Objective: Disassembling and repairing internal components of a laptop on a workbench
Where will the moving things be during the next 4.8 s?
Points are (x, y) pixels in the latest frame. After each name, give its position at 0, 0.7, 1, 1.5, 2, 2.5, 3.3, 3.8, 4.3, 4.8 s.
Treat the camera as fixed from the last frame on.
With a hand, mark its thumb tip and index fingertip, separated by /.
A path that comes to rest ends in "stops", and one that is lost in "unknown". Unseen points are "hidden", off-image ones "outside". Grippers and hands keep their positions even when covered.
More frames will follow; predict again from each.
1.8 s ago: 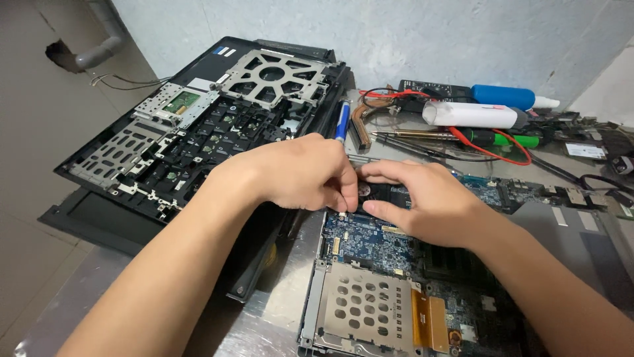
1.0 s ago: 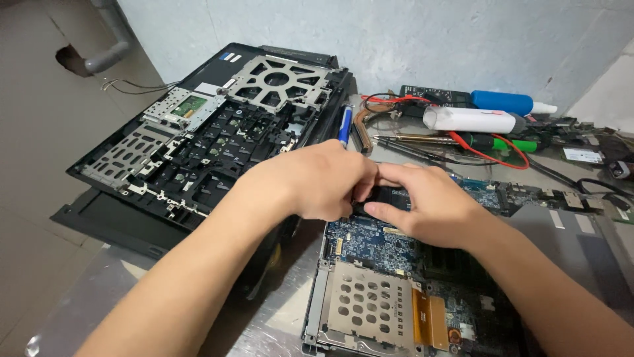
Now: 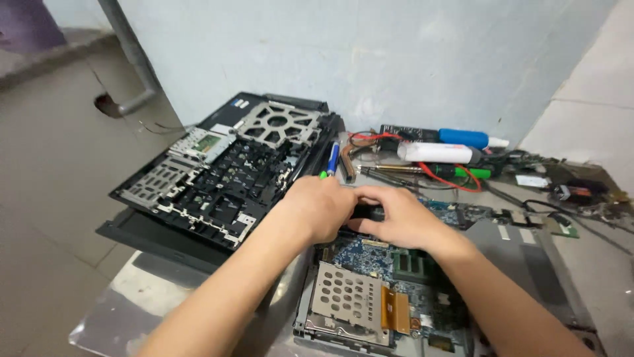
left hand: (337, 213)/(340, 218) (336, 231)/(334, 228) (312, 214)/(333, 211) (310, 219)/(328, 226) (310, 232)/(315, 238) (314, 233)/(316, 240) (318, 240)/(320, 242) (319, 237)/(322, 241) (320, 248)/(321, 236) (329, 309)/(325, 260)
right hand: (349, 224)/(341, 202) (358, 228)/(343, 204) (353, 229)/(352, 207) (363, 233)/(351, 225) (374, 233)/(349, 219) (382, 237)/(345, 232) (379, 235)/(343, 233) (379, 236)/(343, 233) (378, 237)/(341, 232) (358, 256)/(347, 213)

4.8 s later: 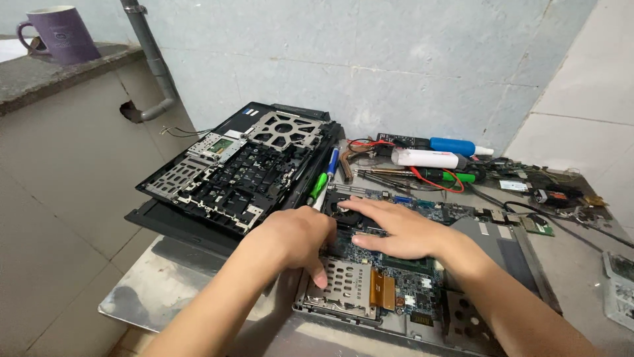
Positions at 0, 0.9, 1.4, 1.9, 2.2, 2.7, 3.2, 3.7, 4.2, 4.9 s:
perforated metal card cage with orange ribbon cable: (343, 284) (330, 283) (339, 284) stops
left hand: (325, 281)/(323, 243) (322, 290)/(310, 252) (323, 288)/(308, 252) (320, 288)/(310, 252) (319, 288)/(311, 253) (320, 287)/(309, 256) (320, 287)/(311, 252) (321, 290)/(313, 253) (320, 289)/(318, 231) (318, 291)/(321, 227)
right hand: (350, 236)/(343, 204) (345, 307)/(334, 295) (358, 318)/(346, 272) (374, 323)/(365, 299) (384, 326)/(373, 300) (387, 318)/(383, 310) (394, 319)/(396, 317) (401, 317)/(390, 317) (398, 322)/(394, 319) (356, 258)/(352, 233)

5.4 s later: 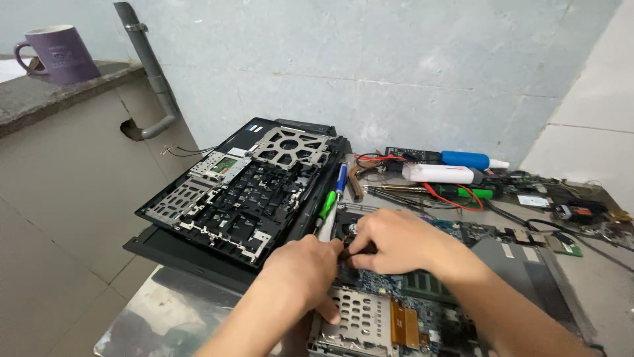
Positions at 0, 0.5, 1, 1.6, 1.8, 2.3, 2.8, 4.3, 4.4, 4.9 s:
green-handled screwdriver: (326, 210) (326, 210) (326, 210) (326, 210) (326, 210) (327, 218) hidden (330, 203) (329, 202) (339, 202)
left hand: (335, 328)/(330, 261) (335, 324)/(331, 265) (333, 323)/(331, 265) (332, 323)/(330, 269) (334, 324)/(328, 264) (321, 248)/(318, 236) (320, 241)/(322, 238) (337, 216)/(326, 200) (337, 216)/(324, 199) (344, 210)/(340, 202)
right hand: (355, 261)/(350, 261) (325, 208)/(332, 187) (323, 212)/(333, 205) (318, 222)/(327, 200) (337, 221)/(343, 221) (353, 254)/(351, 258) (356, 254)/(350, 257) (352, 301)/(357, 260) (353, 302)/(356, 260) (351, 310)/(346, 236)

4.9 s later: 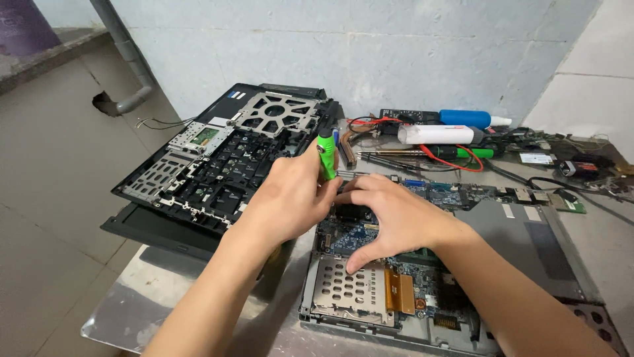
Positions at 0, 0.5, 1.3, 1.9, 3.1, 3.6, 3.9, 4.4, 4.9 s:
green-handled screwdriver: (328, 167) (321, 162) (315, 197) (322, 222) (338, 236) (336, 238) (340, 238) (350, 236) (351, 236)
left hand: (333, 175)/(328, 166) (332, 175)/(321, 167) (338, 225)/(324, 202) (336, 252)/(327, 239) (321, 305)/(322, 237) (320, 304)/(330, 233) (319, 304)/(329, 233) (321, 304)/(324, 240) (323, 304)/(324, 239)
right hand: (344, 279)/(337, 203) (338, 263)/(340, 202) (341, 271)/(335, 203) (342, 269)/(337, 213) (360, 302)/(316, 214) (391, 304)/(329, 225) (389, 307)/(334, 220) (387, 303)/(380, 230) (397, 312)/(391, 317)

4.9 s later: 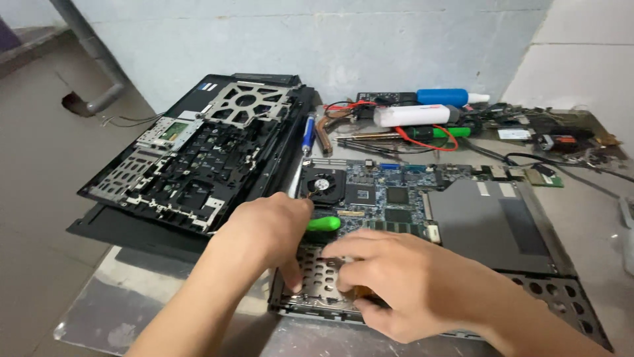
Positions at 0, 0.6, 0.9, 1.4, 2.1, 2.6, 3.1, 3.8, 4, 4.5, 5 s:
green-handled screwdriver: (318, 225) (302, 224) (287, 229) (279, 212) (268, 218) (245, 304) stops
perforated metal card cage with orange ribbon cable: (321, 277) (309, 279) (304, 281) (305, 280) (309, 280) (310, 281) (313, 278) (320, 277) stops
left hand: (291, 295)/(294, 230) (287, 299)/(286, 231) (293, 251)/(283, 227) (264, 246)/(267, 231) (266, 259)/(274, 244) (263, 259)/(287, 236) (294, 291)/(280, 248) (307, 276)/(280, 242) (304, 279)/(280, 238) (307, 281)/(286, 231) (306, 278)/(294, 233)
right hand: (361, 299)/(358, 304) (313, 308)/(294, 296) (313, 309)/(302, 297) (308, 313)/(303, 295) (312, 331)/(306, 291) (312, 327)/(299, 284) (334, 338)/(304, 285) (357, 294)/(341, 273) (352, 293)/(340, 275) (345, 298)/(343, 282) (372, 312)/(340, 272)

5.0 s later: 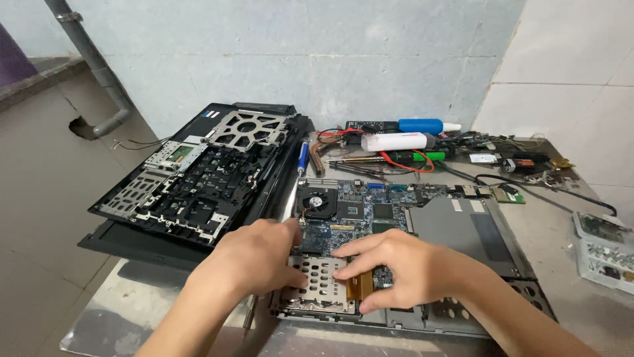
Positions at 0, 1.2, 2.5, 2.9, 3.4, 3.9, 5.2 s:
green-handled screwdriver: (253, 303) (253, 303) (253, 303) (253, 303) (253, 303) (253, 303) (262, 270)
perforated metal card cage with orange ribbon cable: (319, 282) (325, 285) (322, 274) (334, 286) (330, 283) (327, 284) (316, 283)
left hand: (304, 283)/(293, 244) (317, 320)/(315, 276) (315, 304)/(327, 256) (325, 296)/(347, 269) (323, 293)/(348, 267) (315, 301)/(336, 277) (252, 280)/(274, 272)
right hand: (363, 312)/(334, 278) (362, 311)/(352, 297) (373, 320)/(359, 310) (382, 307)/(356, 317) (379, 307)/(355, 313) (375, 313)/(339, 325) (382, 320)/(363, 324)

